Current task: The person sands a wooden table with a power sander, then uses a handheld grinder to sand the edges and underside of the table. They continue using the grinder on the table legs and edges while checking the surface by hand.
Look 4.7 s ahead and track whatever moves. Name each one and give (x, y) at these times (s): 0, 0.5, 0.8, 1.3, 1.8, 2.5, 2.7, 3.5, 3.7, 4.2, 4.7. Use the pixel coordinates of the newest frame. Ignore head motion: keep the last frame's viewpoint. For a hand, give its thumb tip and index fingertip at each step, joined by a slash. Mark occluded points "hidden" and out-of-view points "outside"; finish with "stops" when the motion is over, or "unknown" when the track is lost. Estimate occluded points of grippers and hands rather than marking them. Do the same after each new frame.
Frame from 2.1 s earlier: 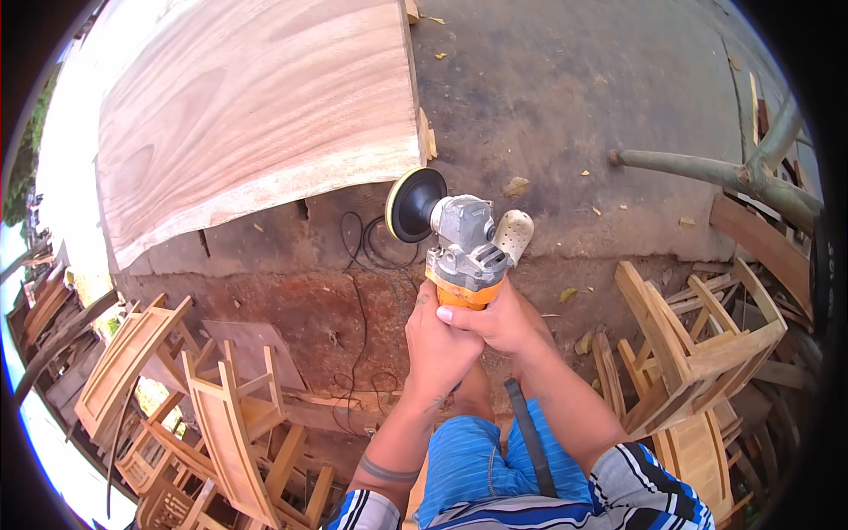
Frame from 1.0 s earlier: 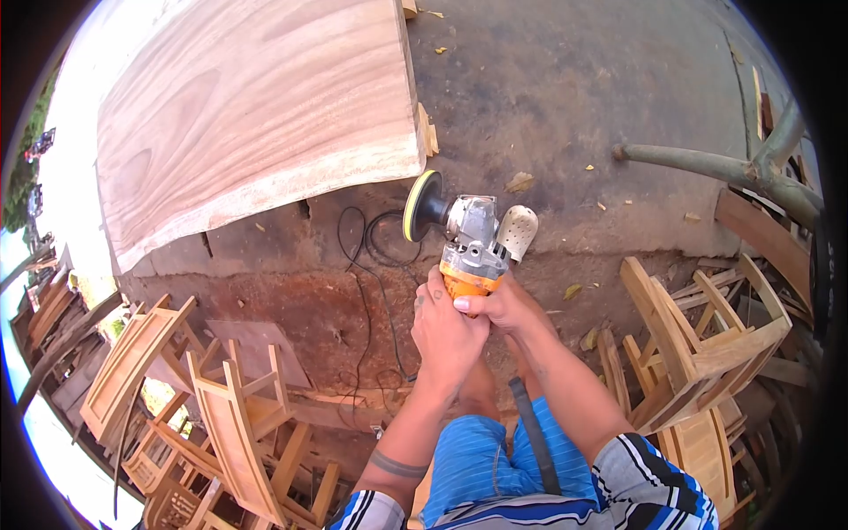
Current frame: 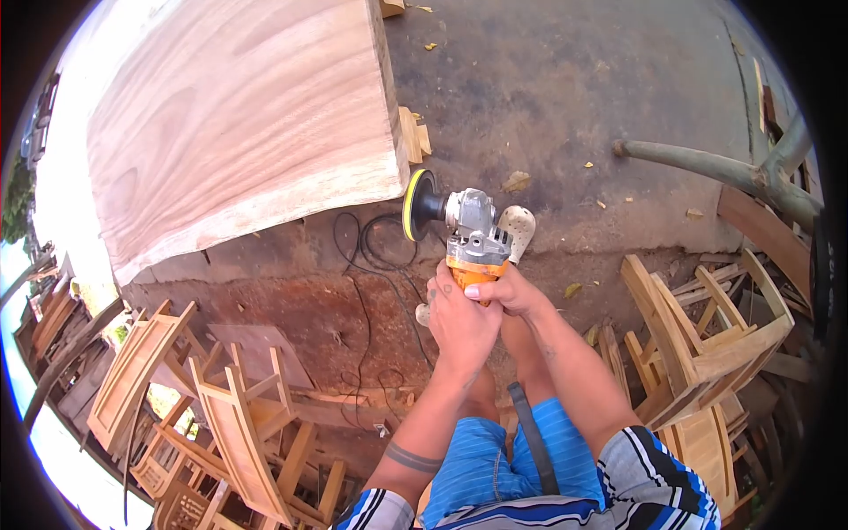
orange angle grinder with sanding disc: (477, 252) (475, 245) (484, 274) (408, 360) (259, 457) (199, 487) (167, 442) (139, 323) (138, 318) stops
left hand: (487, 290)/(446, 261) (485, 281)/(447, 251) (488, 314)/(452, 275) (417, 378)/(388, 353) (270, 464)/(259, 448) (192, 481)/(193, 472) (161, 436)/(163, 426) (135, 325)/(140, 318) stops
right hand: (467, 292)/(449, 259) (465, 281)/(450, 247) (465, 314)/(457, 275) (386, 394)/(397, 351) (312, 470)/(299, 447) (199, 355)/(188, 338) (160, 321)/(153, 310) (110, 269)/(110, 262) stops

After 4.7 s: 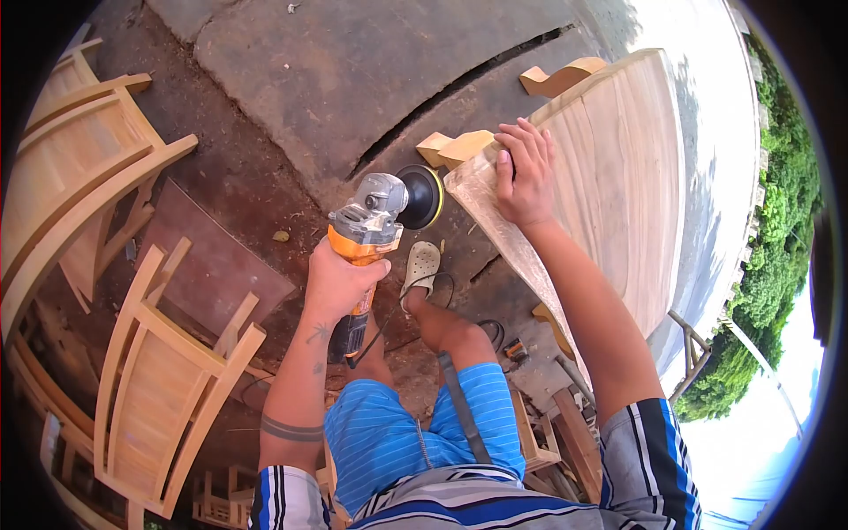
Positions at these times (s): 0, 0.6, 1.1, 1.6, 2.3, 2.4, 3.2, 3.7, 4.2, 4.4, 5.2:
orange angle grinder with sanding disc: (364, 235) (384, 259) (382, 254) (390, 248) (395, 250) (399, 248) (373, 235) (329, 242) (129, 166) (152, 70) outside
left hand: (387, 265)/(375, 244) (412, 276)/(386, 253) (410, 270)/(389, 248) (416, 265)/(405, 244) (420, 268)/(408, 248) (422, 267)/(411, 247) (397, 242)/(388, 232) (354, 262)/(344, 241) (150, 160)/(157, 141) (165, 67)/(187, 67) outside

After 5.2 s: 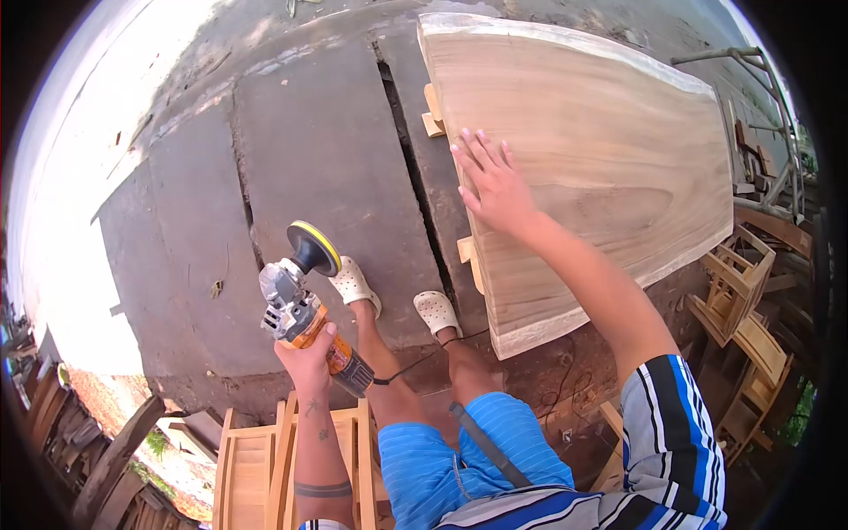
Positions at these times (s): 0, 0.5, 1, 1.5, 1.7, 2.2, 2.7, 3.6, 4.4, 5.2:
orange angle grinder with sanding disc: (301, 319) (336, 86) (358, 51) (361, 49) (364, 62) (388, 145) (419, 260) (450, 383) (462, 342) (413, 118)
left hand: (329, 324)/(311, 310) (354, 101)/(345, 91) (378, 64)/(367, 57) (379, 64)/(372, 55) (382, 77)/(374, 68) (405, 164)/(395, 143) (429, 281)/(425, 253) (439, 388)/(451, 365) (446, 362)/(447, 322) (421, 149)/(413, 130)
right hand: (464, 187)/(458, 146) (467, 120)/(479, 88) (515, 168)/(532, 142) (518, 167)/(532, 143) (520, 165)/(533, 143) (458, 233)/(488, 218) (391, 291)/(434, 275) (434, 393)/(450, 375) (452, 353)/(454, 334) (338, 291)/(341, 277)

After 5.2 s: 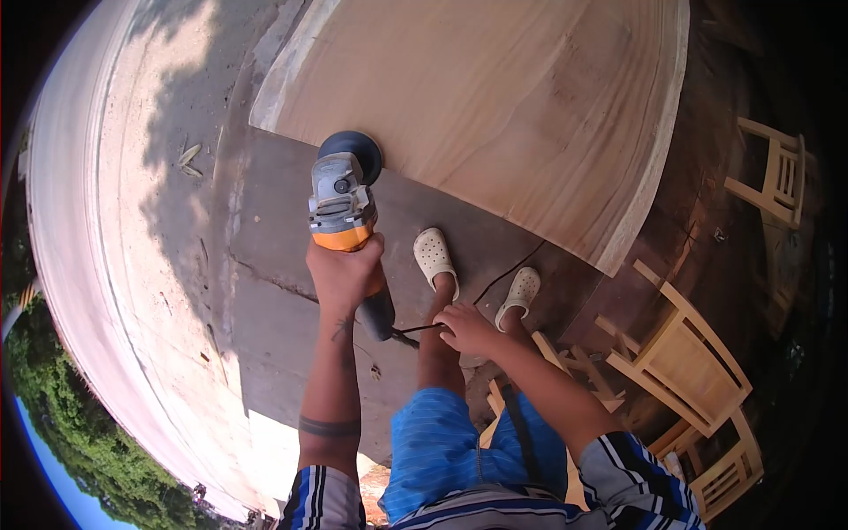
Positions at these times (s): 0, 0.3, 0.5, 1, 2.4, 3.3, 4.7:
orange angle grinder with sanding disc: (343, 219) (257, 195) (220, 183) (237, 260) (217, 286) (207, 232) (182, 265)
left hand: (376, 234)/(356, 222) (287, 203)/(276, 196) (247, 188)/(241, 183) (258, 257)/(254, 247) (230, 281)/(229, 272) (215, 225)/(220, 218) (189, 260)/(195, 250)
right hand: (443, 336)/(437, 323) (418, 325)/(410, 314) (400, 315)/(394, 301) (429, 234)/(425, 187) (312, 70)/(324, 51) (325, 16)/(347, 15) (300, 145)/(282, 108)

